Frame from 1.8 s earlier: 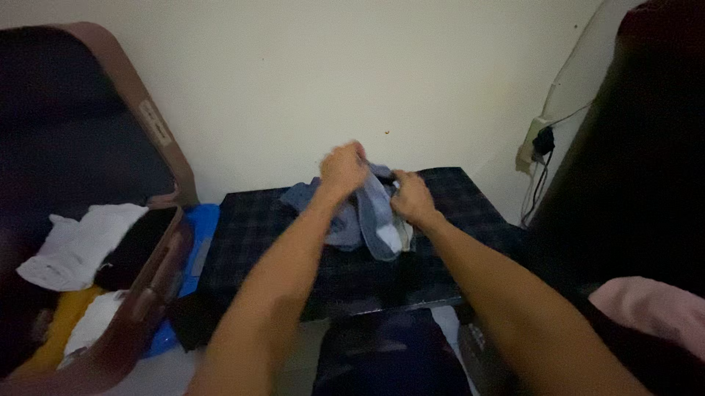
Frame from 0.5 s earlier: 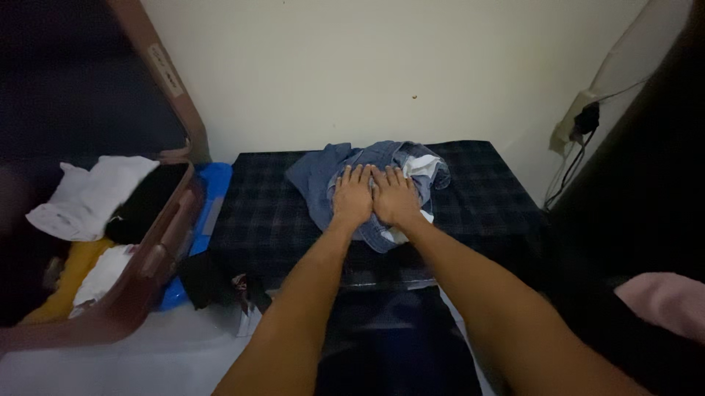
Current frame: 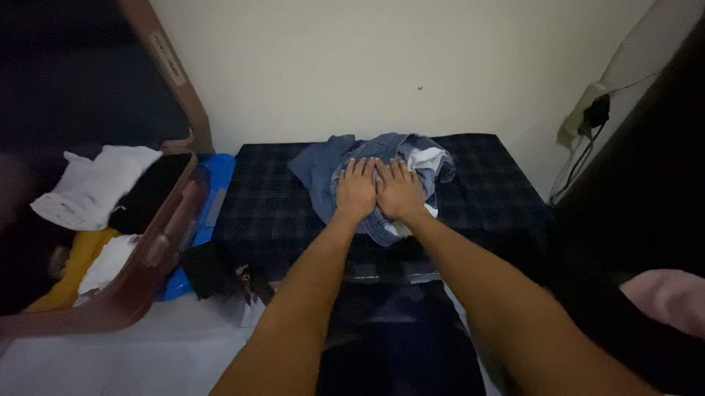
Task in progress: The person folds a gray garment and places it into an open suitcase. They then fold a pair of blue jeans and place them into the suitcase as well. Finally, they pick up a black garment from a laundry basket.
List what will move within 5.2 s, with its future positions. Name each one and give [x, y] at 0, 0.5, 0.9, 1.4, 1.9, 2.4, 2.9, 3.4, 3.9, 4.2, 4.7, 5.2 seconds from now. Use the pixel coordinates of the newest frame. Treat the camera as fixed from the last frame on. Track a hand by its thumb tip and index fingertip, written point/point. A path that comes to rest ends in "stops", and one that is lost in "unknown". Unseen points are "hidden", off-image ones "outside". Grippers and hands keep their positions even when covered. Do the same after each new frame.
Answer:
blue jeans: [371, 181] [371, 181] [371, 181] [371, 181] [371, 181] [371, 181] [373, 181] [373, 192] [369, 168] [398, 119] [409, 96] [359, 178]
left hand: [375, 181]/[371, 158] [376, 179]/[372, 158] [375, 178]/[371, 159] [375, 180]/[371, 159] [374, 181]/[370, 158] [374, 181]/[370, 159] [354, 151]/[355, 134] [397, 175]/[369, 164] [349, 133]/[337, 122] [363, 106]/[365, 103] [363, 71]/[377, 70] [330, 128]/[322, 136]
right hand: [379, 182]/[380, 160] [380, 180]/[381, 160] [379, 180]/[380, 159] [380, 180]/[381, 159] [380, 180]/[381, 160] [380, 181]/[381, 160] [434, 176]/[447, 172] [413, 161]/[412, 165] [450, 139]/[456, 130] [433, 162]/[418, 170] [452, 141]/[419, 136] [440, 152]/[427, 157]

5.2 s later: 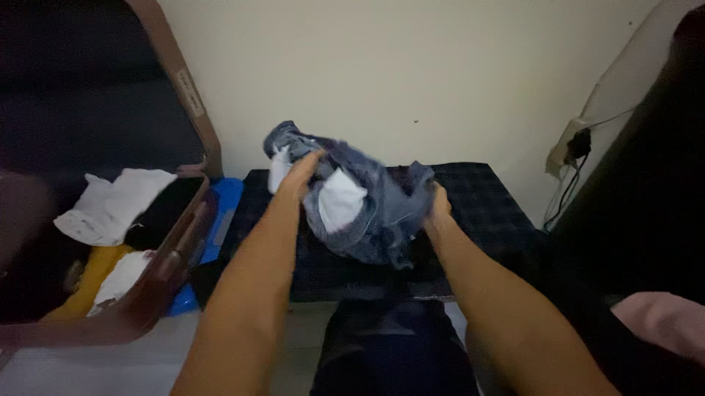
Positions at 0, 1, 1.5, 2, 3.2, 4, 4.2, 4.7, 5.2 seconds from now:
blue jeans: [358, 200] [333, 211] [329, 208] [327, 217] [323, 218] [350, 188] [350, 189] [359, 188] [356, 194]
left hand: [332, 154]/[324, 162] [297, 185]/[293, 171] [283, 203]/[265, 195] [326, 191]/[302, 166] [251, 171]/[258, 167] [315, 230]/[309, 213] [301, 191]/[304, 190] [326, 228]/[312, 210] [242, 164]/[222, 151]
right hand: [432, 177]/[420, 181] [441, 184]/[446, 192] [429, 191]/[428, 192] [414, 203]/[424, 211] [408, 228]/[405, 212] [452, 202]/[464, 203] [471, 189]/[488, 193] [464, 191]/[497, 205] [476, 200]/[473, 203]

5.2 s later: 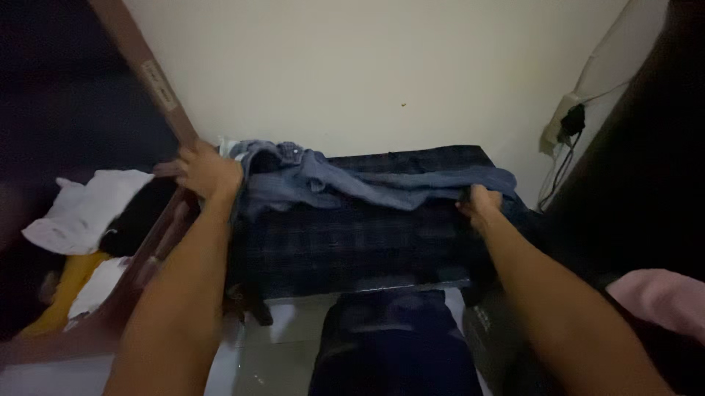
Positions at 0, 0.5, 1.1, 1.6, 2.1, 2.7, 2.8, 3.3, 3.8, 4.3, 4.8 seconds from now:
blue jeans: [347, 185] [342, 195] [346, 197] [342, 193] [344, 192] [353, 199] [351, 200] [353, 190] [352, 201] stops
left hand: [226, 159]/[202, 146] [420, 211]/[418, 180] [411, 208]/[402, 201] [409, 197]/[403, 187] [399, 213]/[402, 201] [385, 223]/[381, 201] [373, 216]/[377, 209] [368, 165]/[368, 163] [345, 159]/[337, 159] [343, 177]/[340, 173] [303, 162]/[258, 152]
right hand: [473, 186]/[469, 189] [490, 159]/[485, 159] [509, 195]/[534, 188] [527, 187]/[540, 190] [544, 194]/[570, 183] [538, 203]/[560, 195] [546, 192]/[555, 189] [559, 179]/[552, 182] [558, 183]/[553, 174] [534, 206]/[537, 189] [545, 192]/[555, 194]

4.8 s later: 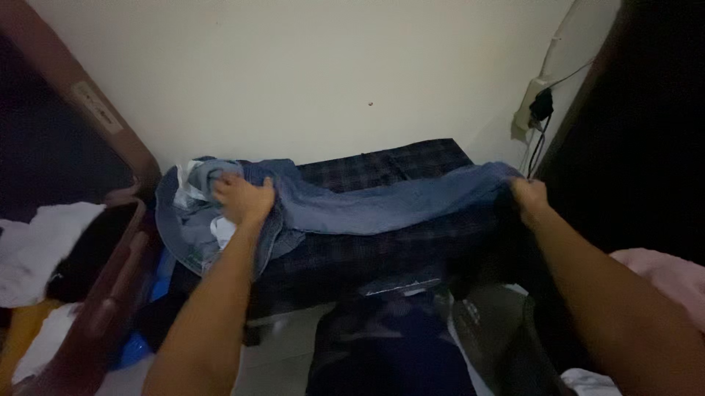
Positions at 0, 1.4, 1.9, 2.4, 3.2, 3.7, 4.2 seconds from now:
blue jeans: [325, 211] [326, 225] [331, 225] [330, 212] [335, 219] stops
left hand: [266, 175]/[216, 170] [209, 200]/[229, 196] [272, 199]/[283, 199] [257, 211]/[232, 208] [300, 172]/[299, 166] [306, 172]/[306, 179] [290, 180]/[295, 189]
right hand: [515, 180]/[525, 181] [358, 185]/[347, 173] [330, 183]/[332, 187] [371, 173]/[372, 177] [339, 197]/[341, 188] [367, 148]/[374, 145] [380, 188]/[376, 190]

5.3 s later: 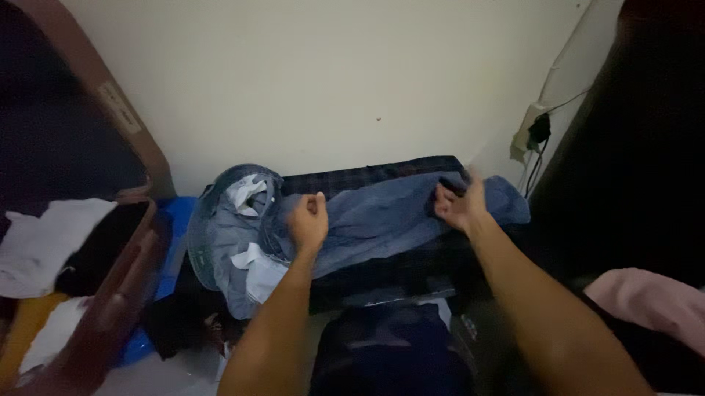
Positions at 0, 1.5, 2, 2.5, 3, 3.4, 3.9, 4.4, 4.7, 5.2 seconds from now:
left hand: [320, 194]/[317, 203] [404, 217]/[398, 201] stops
right hand: [475, 175]/[450, 183] [412, 215]/[418, 197] [412, 216]/[419, 197] [413, 215]/[420, 196] [413, 214]/[420, 195] [413, 215]/[420, 195] [412, 215]/[421, 196] [413, 214]/[420, 196] [413, 214]/[421, 196] [423, 213]/[428, 196]

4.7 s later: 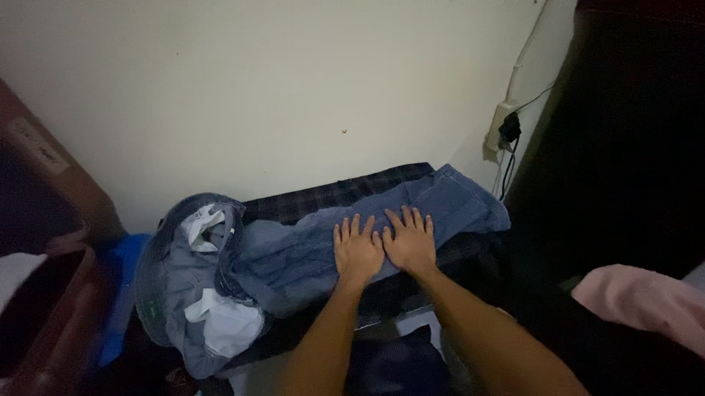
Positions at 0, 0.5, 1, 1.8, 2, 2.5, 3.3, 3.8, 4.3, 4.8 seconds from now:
left hand: [376, 233]/[369, 217] [377, 234]/[369, 217] [414, 253]/[401, 224] [400, 248]/[397, 241] [402, 253]/[396, 241] [391, 246]/[382, 229] [383, 250]/[383, 243] [371, 251]/[362, 231] [328, 242]/[324, 219] [231, 255]/[209, 248]
right hand: [385, 230]/[391, 209] [395, 227]/[400, 208] [473, 178]/[485, 172] [503, 194]/[501, 190] [507, 196]/[510, 195] [474, 199]/[489, 200] [480, 195]/[502, 191] [416, 223]/[423, 204] [370, 226]/[373, 207] [278, 258]/[277, 240]

